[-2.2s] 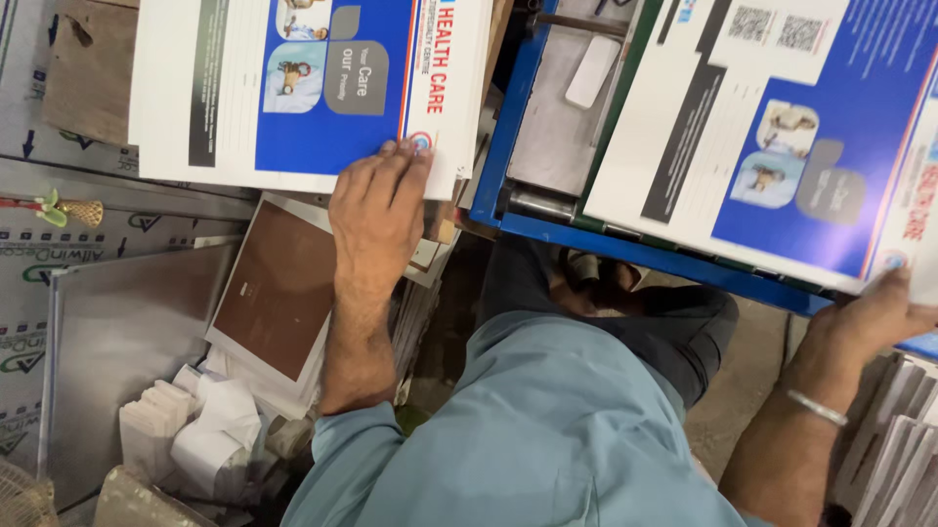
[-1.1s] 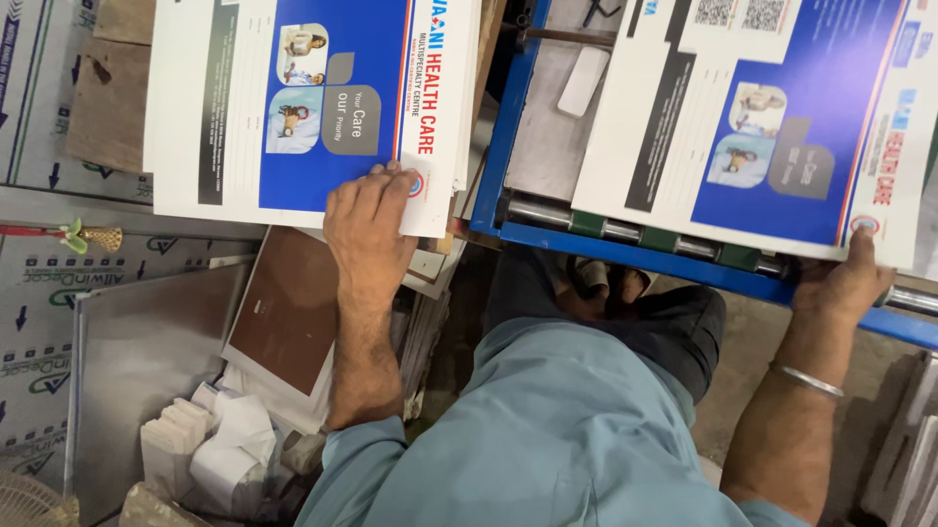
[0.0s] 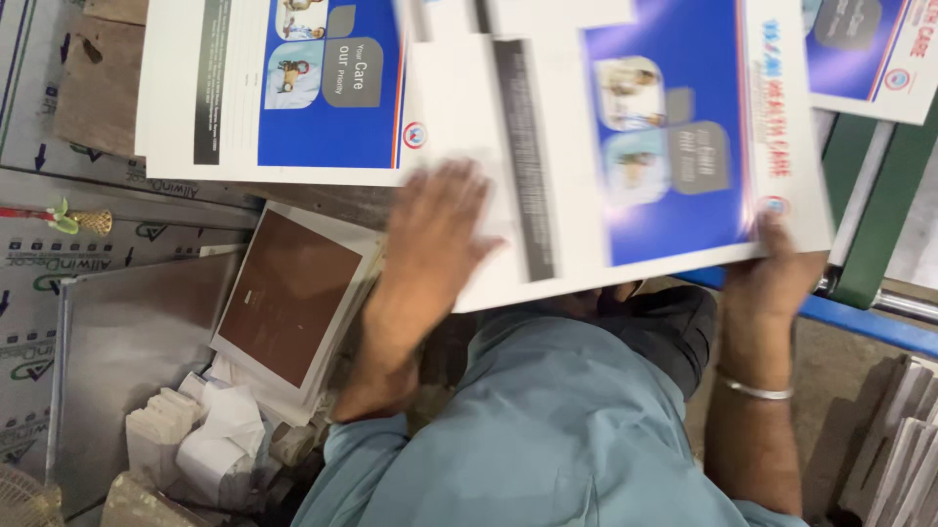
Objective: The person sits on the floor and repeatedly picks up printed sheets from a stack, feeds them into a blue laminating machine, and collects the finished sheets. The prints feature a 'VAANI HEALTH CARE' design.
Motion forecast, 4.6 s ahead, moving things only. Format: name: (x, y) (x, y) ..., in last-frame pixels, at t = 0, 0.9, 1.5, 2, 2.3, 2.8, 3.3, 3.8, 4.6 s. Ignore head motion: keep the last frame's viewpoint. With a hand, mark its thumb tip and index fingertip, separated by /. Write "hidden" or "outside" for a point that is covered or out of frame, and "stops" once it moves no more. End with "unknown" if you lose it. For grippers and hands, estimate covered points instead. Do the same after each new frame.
printed health care sheet: (616, 124) (775, 120) (788, 87) (792, 42) (792, 42) (792, 42) hidden hidden hidden
printed health care sheet: (286, 73) (324, 67) (315, 69) (282, 68) (428, 96) (671, 101) (767, 124) (767, 131) (796, 53)
printed health care sheet: hidden hidden hidden (436, 106) (436, 106) (436, 106) (318, 71) (325, 67) (317, 78)
left hand: (503, 242)/(484, 181) (416, 186)/(421, 154) (422, 181)/(420, 154) (358, 184)/(367, 139) (564, 242)/(571, 189) (451, 200)/(433, 145) (414, 183)/(419, 143) (411, 185)/(418, 150) (414, 190)/(417, 152)
right hand: (766, 212)/(791, 180) (811, 332)/(832, 313) (850, 245)/(864, 236) (804, 251)/(804, 242) (616, 244)/(603, 228) (828, 224)/(836, 203) (858, 310)/(869, 296) (843, 325)/(847, 306) (863, 256)/(862, 247)

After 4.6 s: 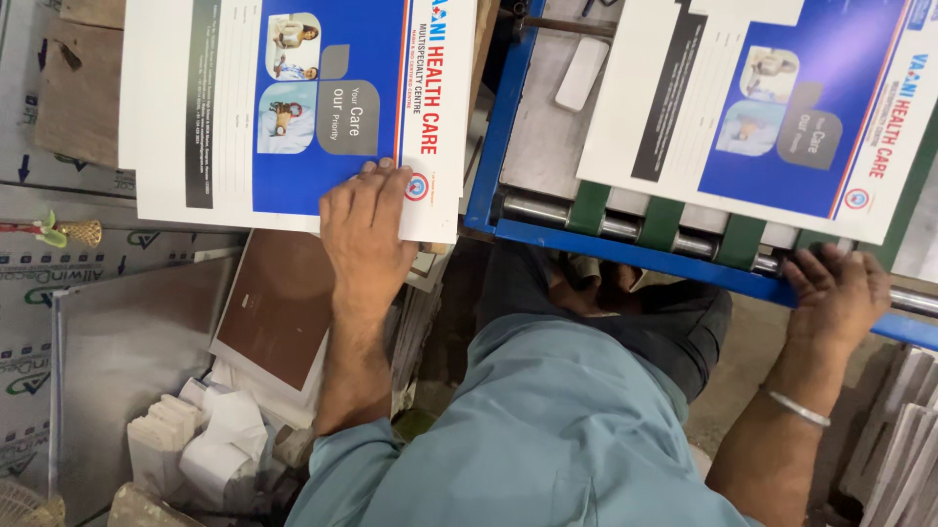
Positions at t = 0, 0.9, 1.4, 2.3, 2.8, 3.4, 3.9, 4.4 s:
printed health care sheet: (300, 95) (647, 123) (741, 154) (772, 116) (757, 66) (757, 66) hidden hidden
printed health care sheet: hidden (267, 118) (267, 118) (313, 77) (288, 88) (455, 105) (730, 96) (748, 135)
printed health care sheet: hidden hidden hidden hidden hidden (191, 100) (191, 100) (316, 90)
left hand: (404, 202)/(406, 165) (550, 500)/(667, 419) (540, 453)/(563, 397) (409, 178)/(410, 153) (379, 185)/(375, 142) (554, 236)/(566, 191) (420, 178)/(413, 127) (415, 198)/(410, 146)
right hand: (858, 255)/(857, 245) (798, 233)/(822, 204) (856, 306)/(876, 288) (854, 258)/(873, 250) (838, 250)/(838, 238) (619, 244)/(602, 207) (866, 218)/(875, 197) (833, 304)/(862, 282)

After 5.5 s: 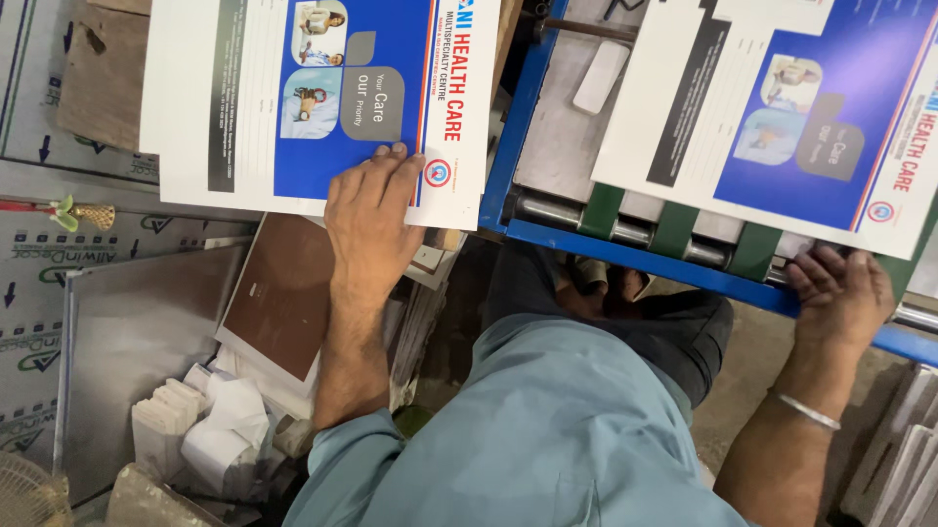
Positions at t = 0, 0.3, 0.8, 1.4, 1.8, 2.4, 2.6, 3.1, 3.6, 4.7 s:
printed health care sheet: (325, 88) (278, 80) (524, 118) (786, 125) (754, 159) (773, 114) (769, 87) (782, 64) (782, 64) hidden
printed health care sheet: hidden (425, 107) (425, 107) (330, 82) (337, 77) (325, 86) (321, 84) (278, 89) (570, 123) (753, 148)
printed health care sheet: hidden hidden hidden hidden hidden hidden hidden (431, 99) (431, 99) (322, 79)
left hand: (425, 193)/(418, 157) (336, 168)/(335, 121) (577, 292)/(573, 219) (425, 182)/(425, 147) (428, 188)/(412, 142) (427, 184)/(417, 148) (426, 188)/(413, 147) (349, 157)/(341, 117) (531, 265)/(518, 197) (415, 180)/(408, 146)
right hand: (862, 256)/(852, 250) (773, 248)/(764, 236) (676, 222)/(684, 192) (909, 271)/(915, 258) (821, 330)/(853, 313) (862, 251)/(876, 244) (871, 245)/(862, 236) (740, 241)/(727, 226) (736, 217)/(746, 187) (828, 324)/(854, 310)

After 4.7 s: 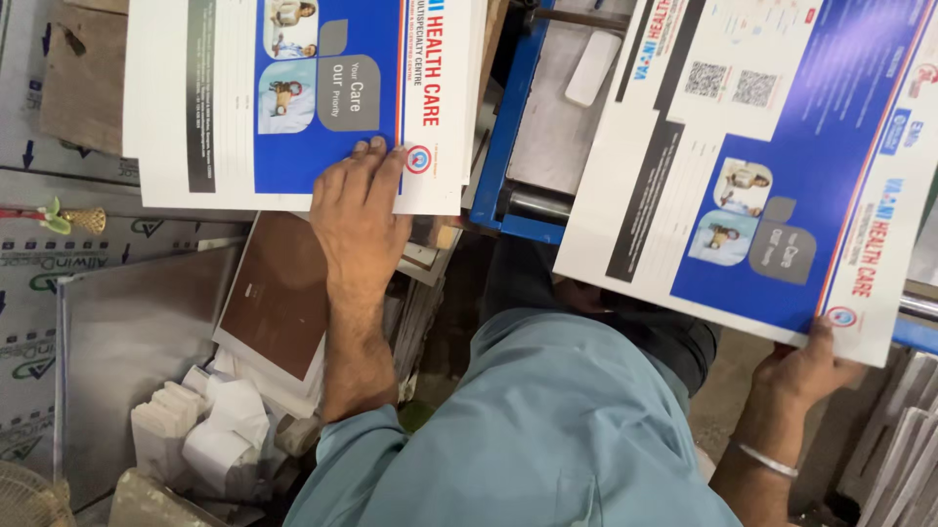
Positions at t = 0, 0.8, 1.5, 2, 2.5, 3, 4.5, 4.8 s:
printed health care sheet: (755, 146) (777, 89) (777, 89) (777, 89) hidden hidden hidden hidden
printed health care sheet: (308, 81) (299, 103) (488, 116) (545, 112) (784, 133) (771, 136) (860, 37) hidden
printed health care sheet: hidden hidden (209, 94) (209, 94) (281, 83) (284, 84) (602, 125) (760, 116)
left hand: (408, 182)/(400, 147) (406, 194)/(399, 153) (609, 304)/(621, 224) (600, 343)/(614, 265) (444, 186)/(425, 142) (441, 195)/(394, 137) (503, 242)/(476, 164) (431, 187)/(399, 122)
right hand: (824, 316)/(850, 302) (845, 248)/(826, 241) (674, 273)/(648, 226) (691, 232)/(705, 197) (881, 278)/(898, 257) (846, 298)/(873, 272) (754, 214)/(781, 181) (874, 257)/(900, 238)

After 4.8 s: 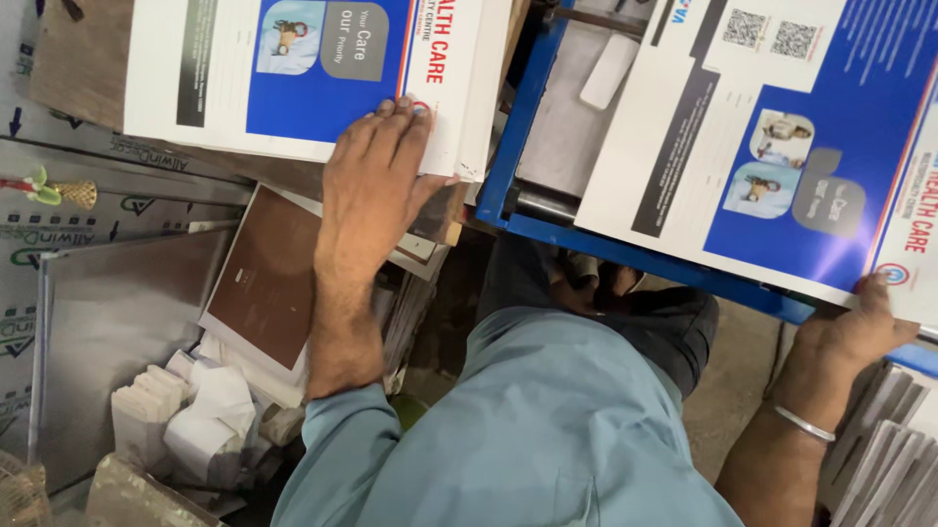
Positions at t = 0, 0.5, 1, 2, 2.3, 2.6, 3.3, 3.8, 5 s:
printed health care sheet: (777, 124) (769, 157) (790, 120) (816, 67) (816, 67) hidden hidden hidden hidden
printed health care sheet: (300, 66) (315, 58) (308, 62) (478, 105) (573, 119) (764, 115) (764, 161) (791, 97) (849, 37)
printed health care sheet: hidden hidden hidden (206, 82) (206, 82) (206, 82) (356, 40) (339, 28) (534, 82)
left hand: (447, 179)/(421, 111) (433, 192)/(427, 138) (429, 184)/(426, 138) (587, 264)/(599, 204) (544, 271)/(538, 194) (440, 187)/(417, 113) (430, 175)/(425, 135) (435, 191)/(425, 130) (619, 283)/(627, 204)
right hand: (880, 270)/(907, 253) (824, 340)/(853, 322) (866, 277)/(881, 261) (634, 248)/(623, 220) (723, 213)/(737, 190) (882, 261)/(909, 243) (823, 340)/(850, 321) (865, 253)/(883, 241) (651, 210)/(647, 177)

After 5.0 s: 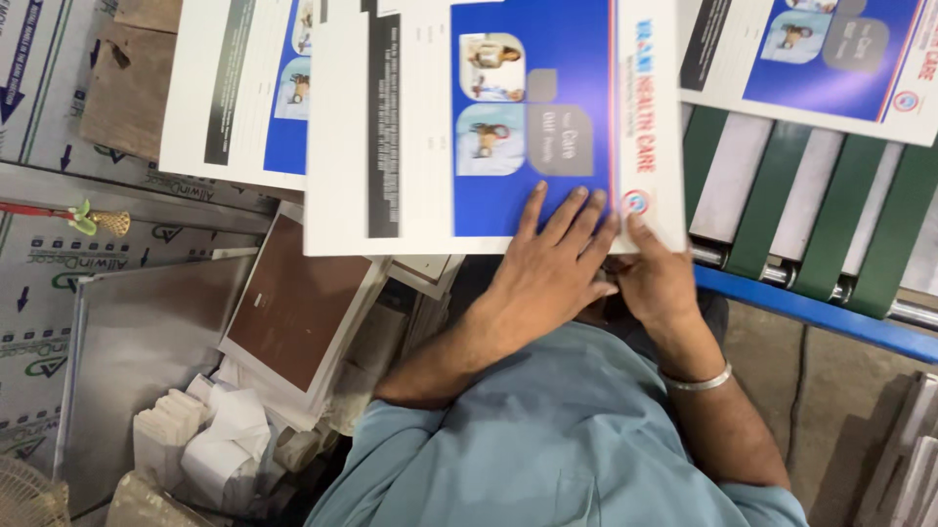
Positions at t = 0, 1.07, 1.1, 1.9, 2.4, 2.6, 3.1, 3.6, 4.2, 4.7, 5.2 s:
printed health care sheet: (495, 102) (807, 158) (809, 156) (798, 102) (803, 81) (803, 81) (803, 81) hidden hidden hidden hidden
printed health care sheet: (249, 81) (352, 53) (350, 53) (332, 63) (324, 79) (303, 89) (609, 146) (761, 143) (775, 137) (776, 94) (782, 67)
printed health care sheet: hidden hidden hidden hidden hidden hidden (285, 105) (308, 99) (324, 87) (319, 90) (331, 102)
left hand: (610, 290)/(613, 214) (416, 199)/(428, 150) (415, 200)/(427, 152) (411, 190)/(413, 150) (392, 205)/(401, 159) (379, 192)/(382, 138) (505, 253)/(482, 177) (439, 179)/(427, 145) (426, 198)/(413, 154) (424, 198)/(409, 169) (411, 210)/(417, 154)
right hand: (640, 219)/(636, 189) (869, 347)/(884, 330) (867, 346)/(885, 329) (867, 242)/(860, 231) (767, 271)/(760, 257) (676, 243)/(665, 218) (765, 233)/(786, 194) (878, 294)/(894, 280) (882, 291)/(909, 277) (881, 234)/(871, 226) (689, 244)/(676, 218)

